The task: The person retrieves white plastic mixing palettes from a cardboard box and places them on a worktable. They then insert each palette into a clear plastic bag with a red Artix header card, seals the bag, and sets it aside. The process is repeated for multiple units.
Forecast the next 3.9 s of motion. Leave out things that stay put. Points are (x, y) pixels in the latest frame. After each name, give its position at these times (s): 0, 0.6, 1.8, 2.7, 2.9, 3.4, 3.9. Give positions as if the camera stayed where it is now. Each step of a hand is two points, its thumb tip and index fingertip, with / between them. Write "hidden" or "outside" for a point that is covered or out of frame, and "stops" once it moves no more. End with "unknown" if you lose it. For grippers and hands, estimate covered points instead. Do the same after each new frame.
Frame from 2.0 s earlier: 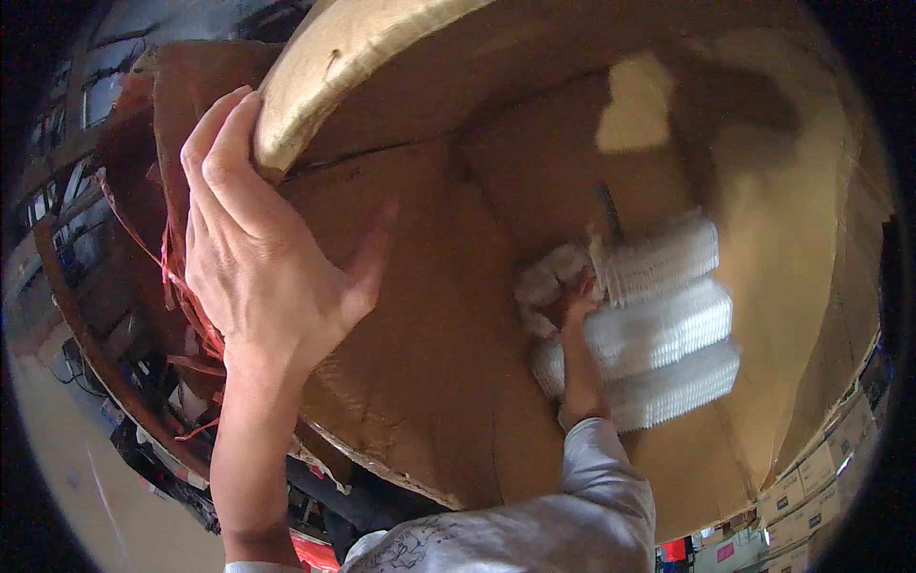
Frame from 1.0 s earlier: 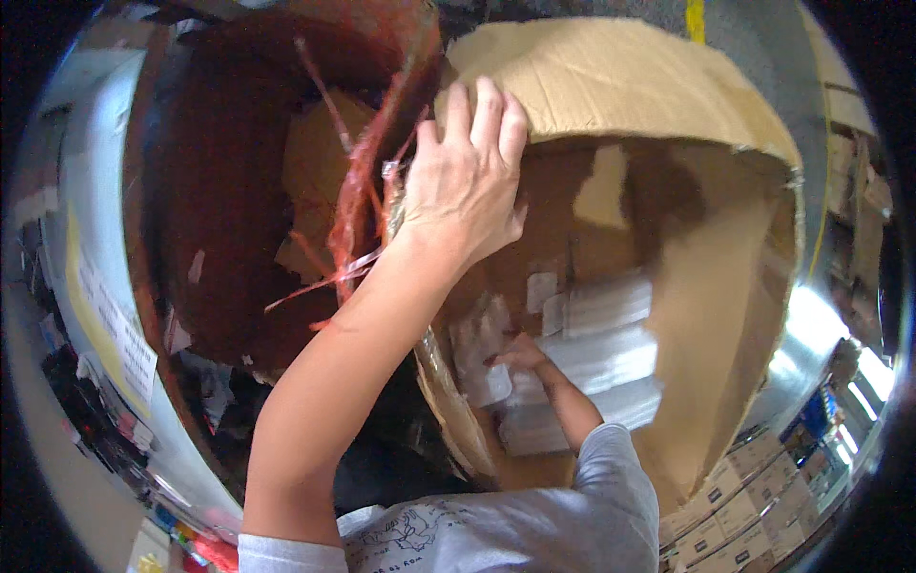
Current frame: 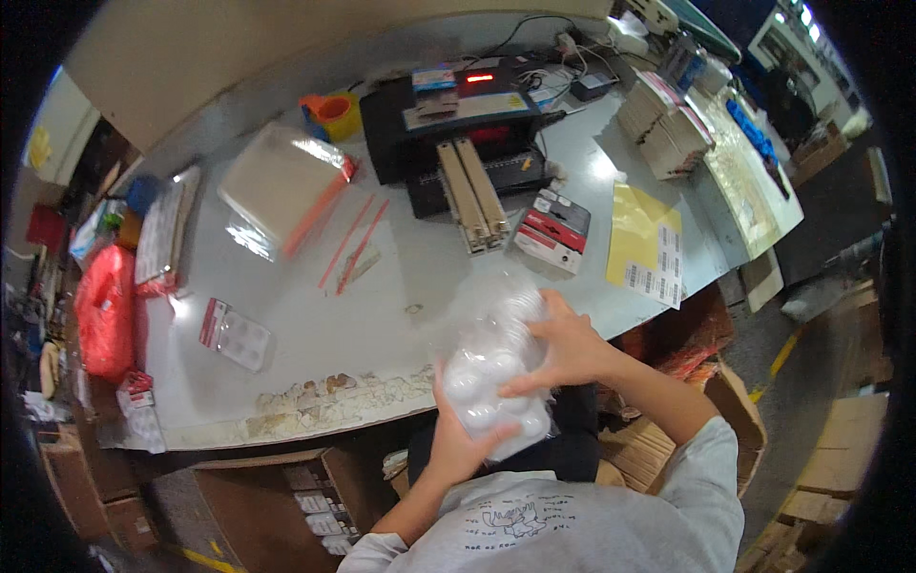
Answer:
stack of bagged white palettes: (494, 380) (430, 374) (484, 451) (477, 458) (484, 449) (475, 443) (517, 449)
stack of bagged white palettes: (498, 358) (490, 345) (569, 418) (570, 423) (564, 409) (569, 311) (571, 307)
left hand: (518, 427)/(438, 360) (430, 403)/(431, 370) (469, 442)/(459, 397) (485, 431)/(476, 394) (487, 419)/(477, 385) (489, 414)/(481, 383) (508, 409)/(499, 381)
right hand: (508, 391)/(520, 335) (501, 346)/(495, 285) (600, 441)/(549, 408) (595, 449)/(549, 406) (585, 427)/(558, 385) (571, 308)/(568, 286) (567, 454)/(500, 405)

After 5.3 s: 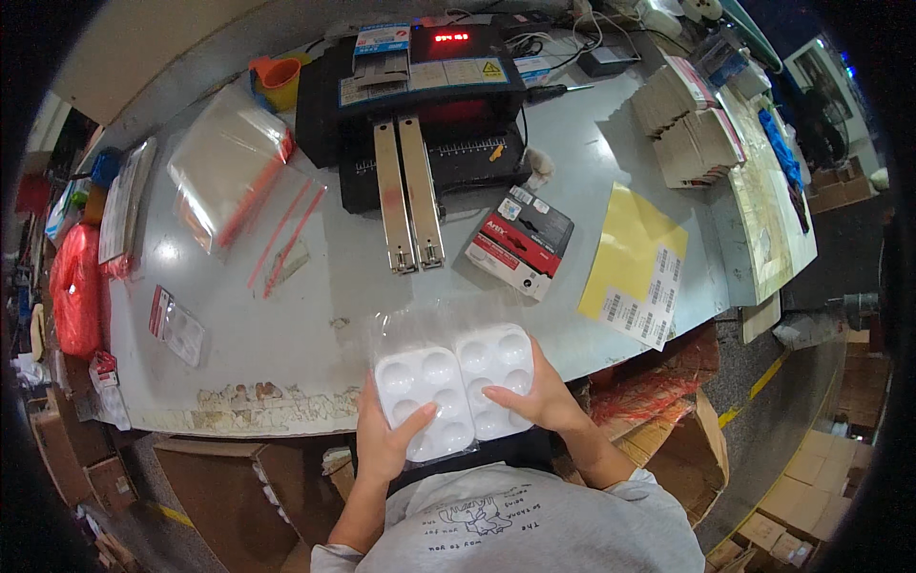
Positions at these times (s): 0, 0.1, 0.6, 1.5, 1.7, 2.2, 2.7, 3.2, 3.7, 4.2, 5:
crumpled white rag: (538, 166) (538, 166) (538, 166) (545, 157) (559, 146) (551, 157) stops
red Artix header card: hidden hidden hidden hidden hidden (505, 242) (550, 262) (469, 329) (430, 323) (426, 321) (407, 258)
bagged white palette: hidden hidden hidden hidden hidden hidden (434, 395) (441, 415) (437, 408) (448, 414) (428, 348)
left hand: (427, 408)/(397, 372) (429, 410)/(393, 374) (420, 401)/(367, 360) (387, 384)/(350, 347) (384, 389)/(347, 350) (408, 366)/(378, 349) (385, 353)/(369, 354) (428, 362)/(434, 362) (379, 355)/(395, 359) (386, 348)/(393, 365) (376, 284)/(381, 311)
right hand: (487, 392)/(507, 330) (488, 394)/(502, 330) (539, 347)/(538, 311) (561, 172)/(556, 155) (574, 155)/(571, 142) (494, 261)/(532, 199) (545, 258)/(573, 216) (454, 347)/(469, 320) (488, 336)/(491, 321) (485, 336)/(490, 352) (463, 273)/(461, 287)

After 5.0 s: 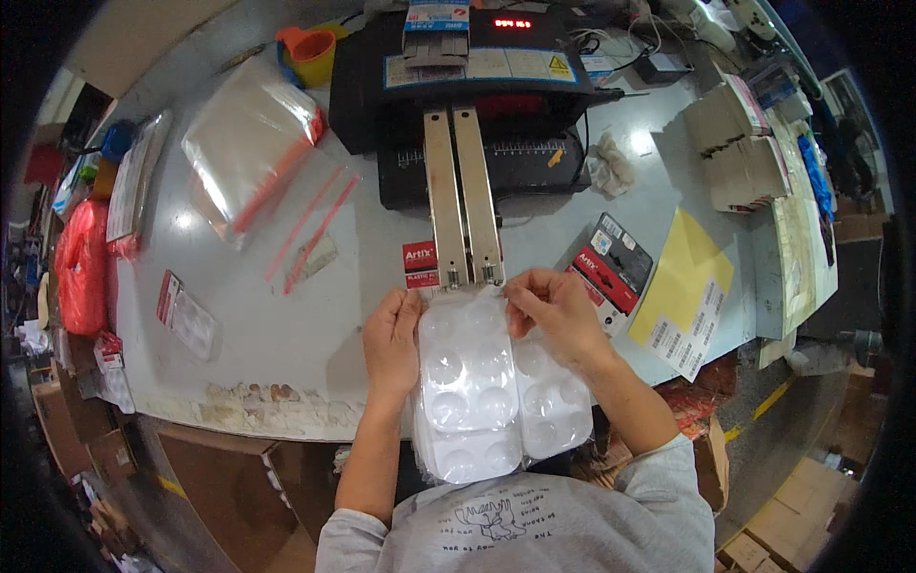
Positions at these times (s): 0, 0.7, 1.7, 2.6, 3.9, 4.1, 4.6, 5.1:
red Artix header card: (451, 266) (389, 274) (225, 307) stops
bagged white palette: (467, 365) (401, 371) (253, 325) stops
red Artix header card: hidden (589, 285) (576, 350) (463, 345) (285, 302) (274, 310) stops
bagged white palette: hidden (474, 419) (487, 459) (469, 438) (315, 371) (304, 381) stops
red Artix header card: hidden hidden hidden hidden (586, 282) (588, 275) (544, 350) (513, 360)
bagged white palette: hidden hidden hidden hidden (472, 419) (472, 419) (499, 437) (490, 440)
left hand: (413, 291)/(415, 320) (351, 297)/(357, 302) (458, 412)/(461, 403) (412, 384)/(430, 393) (300, 332)/(279, 320) (507, 369)/(489, 354) (474, 388)/(473, 387) (455, 390)/(459, 392)
right hand: (510, 287)/(506, 302) (584, 249)/(612, 219) (567, 381)/(563, 326) (534, 376)/(525, 374) (584, 282)/(624, 222) (589, 268)/(615, 228) (543, 384)/(547, 331) (524, 376)/(533, 335)

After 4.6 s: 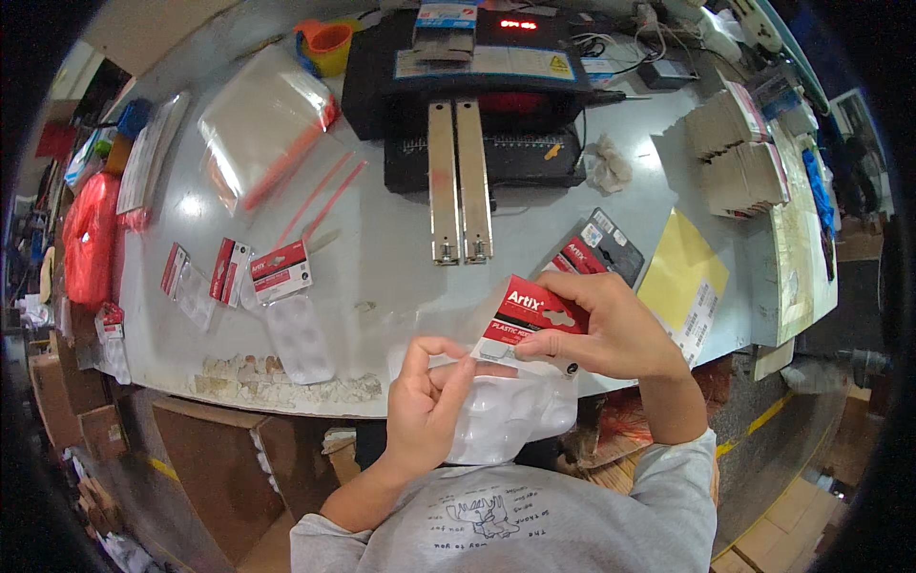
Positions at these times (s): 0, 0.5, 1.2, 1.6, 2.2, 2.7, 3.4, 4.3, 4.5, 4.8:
red Artix header card: (530, 327) (498, 335) (451, 287) (444, 240) (263, 276) stops
bagged white palette: (484, 415) (473, 416) (457, 389) (458, 341) (314, 326) (314, 326) (314, 326) hidden hidden hidden
red Artix header card: hidden hidden hidden (587, 274) (583, 270) (492, 343) (454, 323) (323, 258) (278, 277) (278, 277)
bagged white palette: hidden hidden hidden hidden (463, 398) (468, 430) (451, 415) (347, 346) (314, 338) (314, 338)
left hand: (460, 362)/(460, 362) (442, 364)/(447, 367) (406, 308)/(407, 323) (408, 273)/(411, 292) (432, 356)/(411, 347) (446, 377)/(452, 378) (402, 355)/(419, 363) (301, 291)/(294, 277) (407, 355)/(391, 346) (414, 368)/(418, 367)
right hand: (527, 359)/(534, 310) (509, 351)/(520, 314) (504, 309)/(502, 323) (500, 263)/(493, 275) (581, 258)/(611, 225) (478, 363)/(495, 329) (518, 360)/(512, 361) (575, 259)/(608, 221) (574, 269)/(609, 224) (563, 327)/(571, 269)

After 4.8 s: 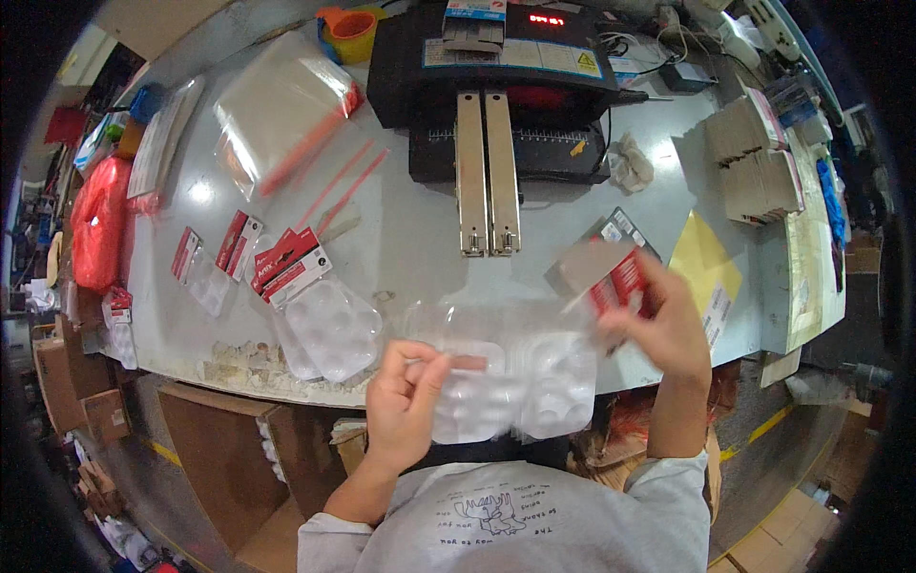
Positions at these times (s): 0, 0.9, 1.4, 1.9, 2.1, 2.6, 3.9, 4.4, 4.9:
red Artix header card: (604, 284) (481, 316) (477, 267) (475, 232) (392, 244) (265, 288) stops
bagged white palette: (469, 394) (471, 400) (478, 360) (481, 328) (400, 340) (317, 336) stops
red Artix header card: hidden hidden hidden hidden (594, 281) (600, 261) (481, 321) (469, 314) (473, 248)
bagged white palette: hidden hidden hidden hidden hidden (457, 386) (469, 404) (466, 404) (483, 342)
left hand: (435, 360)/(439, 359) (426, 343)/(437, 351) (431, 289)/(431, 305) (430, 261)/(433, 280) (352, 267)/(353, 269) (424, 344)/(411, 340) (430, 340)/(443, 341) (422, 336)/(433, 344) (434, 268)/(438, 284)
right hand: (587, 323)/(596, 266) (532, 346)/(529, 358) (525, 287)/(520, 302) (525, 257)/(519, 271) (617, 220)/(627, 225) (592, 258)/(628, 217) (530, 345)/(536, 347) (527, 342)/(518, 352) (527, 262)/(521, 277)

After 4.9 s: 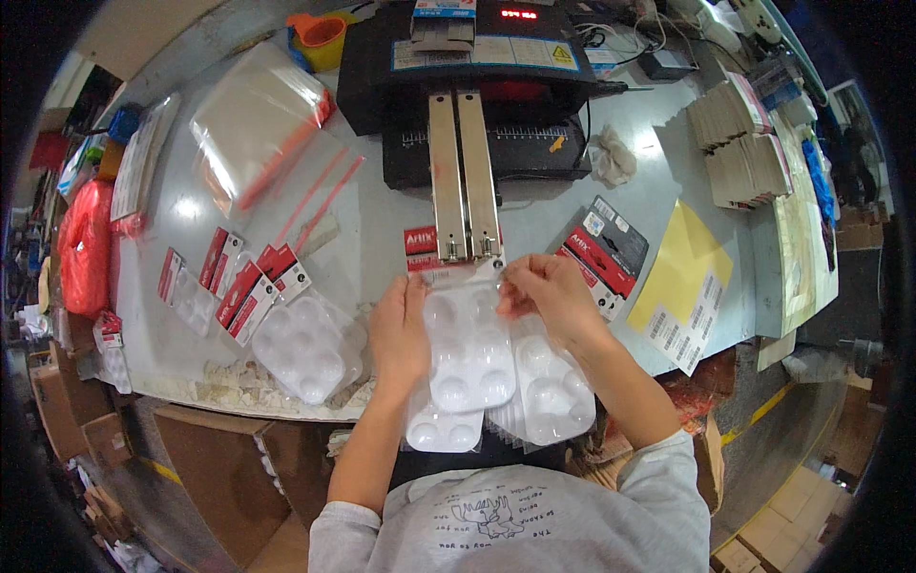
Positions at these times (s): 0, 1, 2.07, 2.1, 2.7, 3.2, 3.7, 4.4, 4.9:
red Artix header card: (454, 254) (310, 238) (310, 238) (310, 238) (310, 238) (310, 238) (310, 238) (283, 253) (272, 254)
bagged white palette: (469, 350) (357, 281) (357, 281) (357, 281) (357, 281) (357, 281) (357, 281) (305, 325) (290, 327)
red Artix header card: (593, 272) (628, 244) (465, 325) (465, 328) (454, 254) (454, 240) (453, 239) (254, 246) (239, 250)
bagged white palette: hidden (527, 385) (461, 411) (462, 416) (463, 345) (467, 335) (463, 337) (261, 315) (247, 316)
red Artix header card: hidden hidden hidden hidden hidden hidden hidden (580, 259) (610, 251)
left hand: (415, 276)/(421, 291) (477, 344)/(468, 350) (412, 353)/(424, 362) (411, 354)/(424, 363) (413, 279)/(419, 297) (413, 262)/(420, 278) (402, 268)/(408, 281) (309, 339)/(309, 306) (417, 363)/(413, 353)
right hand: (509, 264)/(505, 280) (613, 268)/(620, 232) (524, 362)/(521, 368) (523, 363)/(520, 371) (509, 271)/(505, 281) (507, 253)/(503, 264) (510, 257)/(508, 264) (569, 284)/(619, 212) (590, 271)/(615, 234)

